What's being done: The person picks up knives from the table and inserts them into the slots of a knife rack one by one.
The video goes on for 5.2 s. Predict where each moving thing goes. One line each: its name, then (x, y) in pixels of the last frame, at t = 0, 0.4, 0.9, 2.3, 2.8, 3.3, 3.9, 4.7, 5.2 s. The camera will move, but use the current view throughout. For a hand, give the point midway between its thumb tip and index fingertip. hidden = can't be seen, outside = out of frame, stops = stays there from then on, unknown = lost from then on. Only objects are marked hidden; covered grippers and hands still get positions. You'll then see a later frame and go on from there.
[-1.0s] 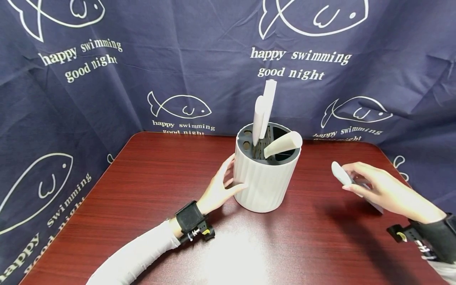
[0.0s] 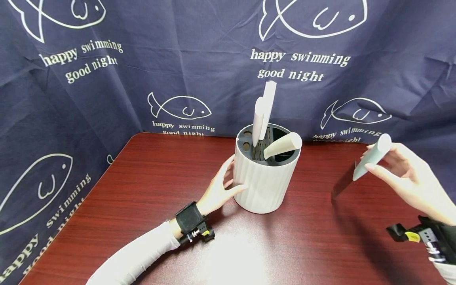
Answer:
knife with pale blue handle: (361, 169) (362, 166) (367, 164) (396, 160) (399, 153) (393, 147) (374, 141) (356, 134) (349, 129)
right hand: (369, 162) (378, 155) (398, 152) (442, 155) (448, 151) (437, 144) (415, 133) (393, 124) (391, 116)

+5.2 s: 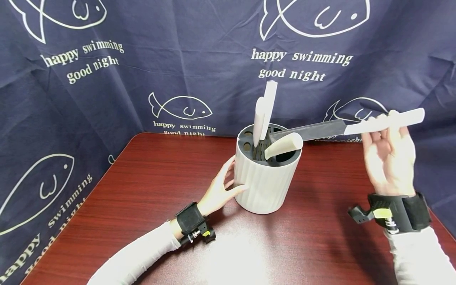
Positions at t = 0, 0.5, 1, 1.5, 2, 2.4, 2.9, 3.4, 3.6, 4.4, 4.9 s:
knife with pale blue handle: (351, 129) (345, 117) (336, 110) (310, 109) (283, 132) (283, 132) (283, 131) (279, 131) stops
right hand: (394, 116) (391, 95) (373, 83) (320, 92) (286, 121) (285, 121) (285, 121) (281, 119) stops

